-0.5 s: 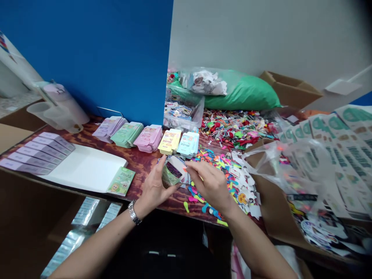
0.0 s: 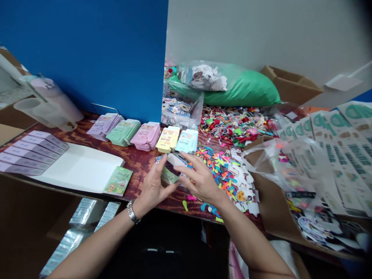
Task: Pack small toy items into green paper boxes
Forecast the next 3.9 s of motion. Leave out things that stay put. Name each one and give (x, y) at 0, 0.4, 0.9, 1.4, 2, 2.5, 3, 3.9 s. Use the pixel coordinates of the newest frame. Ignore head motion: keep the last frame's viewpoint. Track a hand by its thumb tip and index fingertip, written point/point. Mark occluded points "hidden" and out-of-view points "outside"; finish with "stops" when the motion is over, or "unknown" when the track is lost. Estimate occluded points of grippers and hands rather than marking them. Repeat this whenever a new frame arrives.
green paper box: (170, 172) (172, 175) (171, 176) (158, 177) (127, 182) stops
green paper box: hidden hidden hidden hidden hidden (131, 127) (127, 123) (160, 163)
left hand: (176, 181)/(166, 157) (177, 183)/(171, 166) (174, 182)/(164, 157) (159, 185)/(152, 160) (132, 141)/(118, 127) (135, 133)/(127, 129) (136, 134)/(116, 116) (165, 170)/(153, 148)
right hand: (180, 176)/(176, 169) (184, 173)/(177, 167) (180, 174)/(172, 170) (170, 182)/(167, 166) (165, 185)/(160, 171) (164, 189)/(157, 176) (164, 181)/(158, 167) (170, 164)/(167, 156)

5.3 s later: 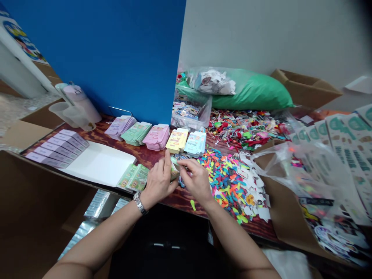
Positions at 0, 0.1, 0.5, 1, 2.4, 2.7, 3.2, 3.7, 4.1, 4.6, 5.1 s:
green paper box: (174, 169) (173, 170) (175, 170) (178, 165) (174, 172) (177, 173) (182, 174) (185, 172) (187, 172) (183, 172) (186, 173)
small printed card packet: hidden hidden hidden hidden (179, 171) (180, 171) (186, 173) (189, 171) (188, 170) (187, 170) (190, 171)
left hand: (175, 176)/(168, 152) (175, 178)/(167, 153) (178, 178)/(169, 154) (183, 183)/(162, 149) (178, 179)/(174, 162) (179, 180)/(176, 162) (182, 181)/(181, 163) (183, 179)/(183, 161) (186, 179)/(186, 161) (184, 179)/(181, 160) (185, 179)/(184, 160)
right hand: (182, 167)/(175, 164) (182, 167)/(176, 165) (183, 172)/(177, 160) (191, 162)/(190, 155) (201, 168)/(195, 161) (240, 168)/(242, 166) (219, 171)/(219, 167) (216, 167)/(216, 169) (194, 173)/(190, 170) (219, 145)/(218, 141) (217, 136)/(215, 135)

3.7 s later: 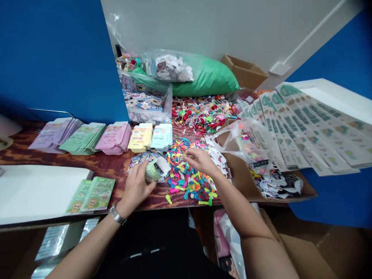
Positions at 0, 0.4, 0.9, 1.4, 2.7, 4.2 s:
left hand: (154, 178)/(149, 160) (156, 177)/(152, 159) (155, 178)/(147, 159) (156, 177)/(151, 158) (157, 180)/(155, 160) (161, 171)/(152, 155)
right hand: (184, 158)/(184, 159) (162, 170)/(158, 168) (186, 134)/(185, 130) (183, 126)/(182, 124) (178, 130)/(178, 127) (157, 156)/(152, 157)

